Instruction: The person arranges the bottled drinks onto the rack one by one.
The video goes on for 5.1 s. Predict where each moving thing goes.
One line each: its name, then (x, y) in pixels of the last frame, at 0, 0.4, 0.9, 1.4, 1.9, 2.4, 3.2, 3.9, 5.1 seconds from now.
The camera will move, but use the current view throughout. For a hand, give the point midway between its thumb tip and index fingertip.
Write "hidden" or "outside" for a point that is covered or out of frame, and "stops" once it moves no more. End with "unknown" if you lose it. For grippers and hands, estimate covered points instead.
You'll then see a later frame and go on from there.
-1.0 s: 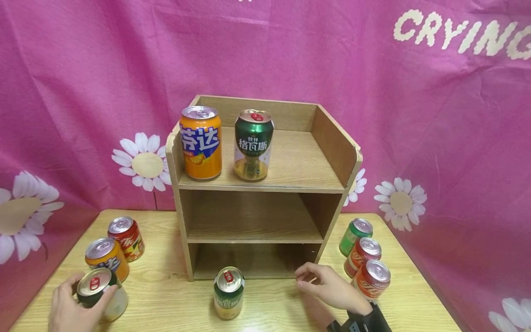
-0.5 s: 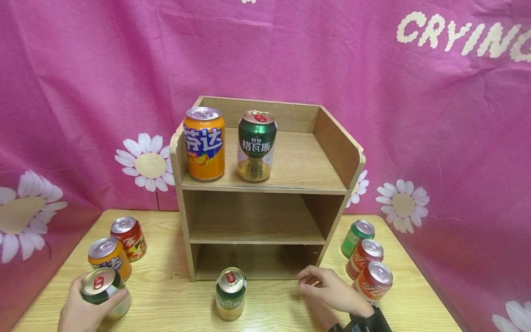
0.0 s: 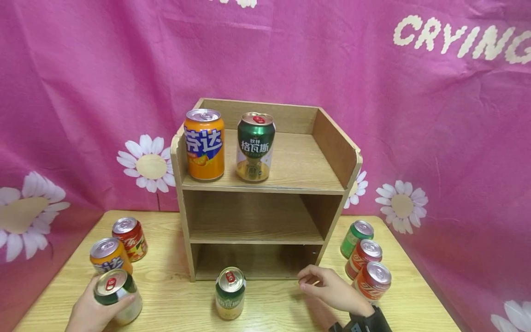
green and gold kvass can: (119, 296) (137, 279) (161, 259) (208, 240) (281, 205) (309, 170) (316, 161) (316, 155) (316, 152)
left hand: (133, 278) (152, 265) (176, 244) (223, 227) (291, 193) (318, 160) (324, 150) (319, 162) (315, 158)
right hand: (300, 278) (299, 277) (298, 278) (296, 283) (295, 283) (294, 284) (294, 285) (293, 286) (291, 290)

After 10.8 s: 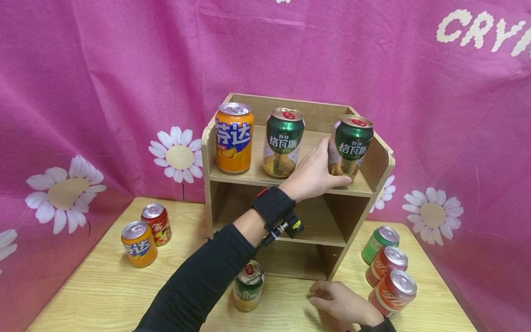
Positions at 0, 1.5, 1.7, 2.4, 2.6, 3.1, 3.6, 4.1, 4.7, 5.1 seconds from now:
green and gold kvass can: (248, 286) (248, 286) (248, 286) (248, 286) (248, 286) (248, 285) (252, 287) (253, 290) (252, 286) (262, 264)
left hand: (342, 159) (255, 233) (231, 234) (203, 221) (203, 220) (202, 220) (201, 221) stops
right hand: (311, 291) (310, 291) (309, 289) (283, 279) (270, 275) (251, 274) (252, 281) (253, 286) (251, 279) (257, 257)

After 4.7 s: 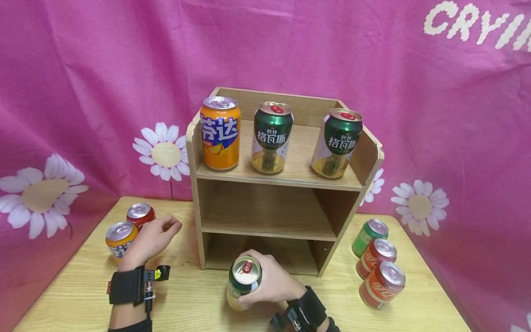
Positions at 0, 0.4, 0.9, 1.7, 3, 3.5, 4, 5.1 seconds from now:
green and gold kvass can: (244, 283) (253, 261) (257, 236) (254, 214) (241, 205) (234, 202) (227, 201) (226, 200)
right hand: (242, 277) (248, 255) (253, 227) (251, 202) (243, 203) (235, 201) (230, 196) (231, 201)

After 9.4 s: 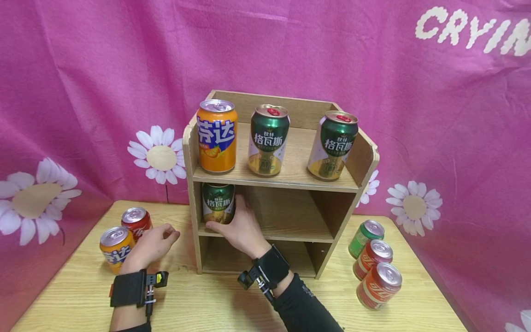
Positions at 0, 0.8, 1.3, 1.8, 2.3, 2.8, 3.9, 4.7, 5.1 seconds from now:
left hand: (187, 232) (187, 233) (187, 232) (190, 235) (194, 241) (182, 241) (135, 228) (130, 232) (128, 233)
right hand: (224, 206) (224, 206) (225, 207) (250, 223) (280, 265) (284, 277) unknown

